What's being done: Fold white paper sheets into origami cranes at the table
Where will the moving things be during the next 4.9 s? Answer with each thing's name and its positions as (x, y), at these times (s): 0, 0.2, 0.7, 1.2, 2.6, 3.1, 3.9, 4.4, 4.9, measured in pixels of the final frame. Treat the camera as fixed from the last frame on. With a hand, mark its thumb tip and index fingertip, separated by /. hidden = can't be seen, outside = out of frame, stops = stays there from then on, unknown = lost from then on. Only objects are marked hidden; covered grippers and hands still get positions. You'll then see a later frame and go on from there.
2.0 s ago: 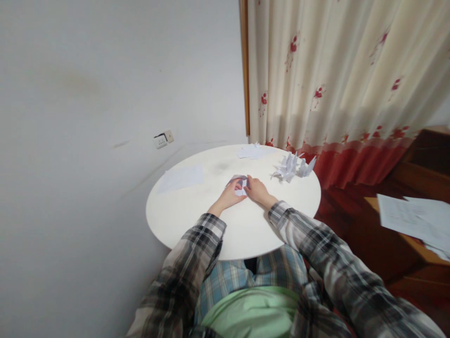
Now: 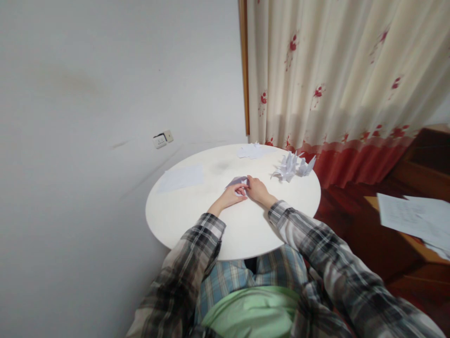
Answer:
left hand: (246, 198)/(249, 188) (247, 199)/(249, 188) (248, 199)/(250, 189) (247, 193)/(249, 188) (247, 193)/(247, 189) (239, 189)/(239, 184) (237, 185)/(238, 185) (239, 187)/(240, 185) (238, 189)/(238, 186)
right hand: (247, 187)/(248, 178) (248, 187)/(248, 178) (249, 187)/(248, 179) (247, 186)/(248, 179) (246, 187)/(247, 179) (244, 189)/(246, 180) (240, 193)/(238, 182) (240, 192)/(240, 183) (240, 191)/(237, 181)

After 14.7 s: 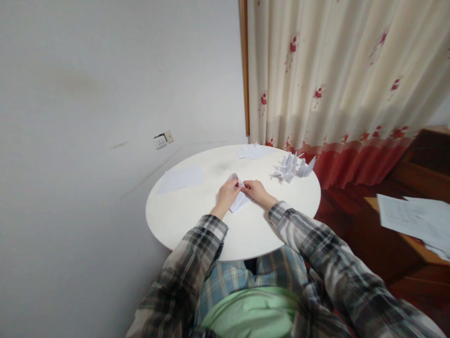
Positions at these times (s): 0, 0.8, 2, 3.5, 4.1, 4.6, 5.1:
left hand: (241, 187)/(240, 187) (241, 185)/(239, 186) (240, 184)/(239, 186) (237, 180)/(237, 179) (237, 180)/(232, 173) (237, 181)/(235, 175) (239, 184)/(237, 174)

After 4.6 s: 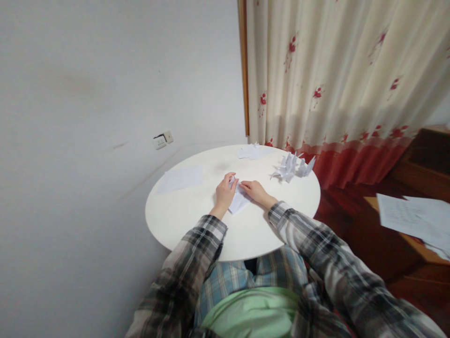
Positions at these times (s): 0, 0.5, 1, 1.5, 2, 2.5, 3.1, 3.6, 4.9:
right hand: (239, 185)/(240, 191) (240, 185)/(239, 190) (240, 186)/(241, 192) (240, 186)/(241, 192) (239, 186)/(240, 191) (240, 186)/(240, 191) (240, 186)/(240, 191) (240, 186)/(240, 192) (248, 188)/(246, 187)

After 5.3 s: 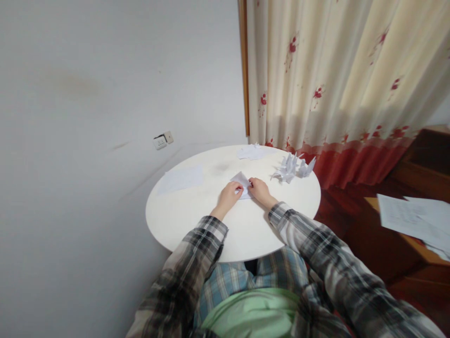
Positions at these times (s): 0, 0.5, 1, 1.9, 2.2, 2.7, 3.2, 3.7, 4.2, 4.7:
left hand: (242, 190)/(243, 190) (246, 194)/(249, 191) (245, 193)/(249, 191) (249, 198)/(252, 193) (248, 193)/(251, 194) (246, 191)/(248, 193) (239, 187)/(240, 189) (239, 191)/(230, 178) (237, 191)/(231, 180) (234, 190)/(234, 184)

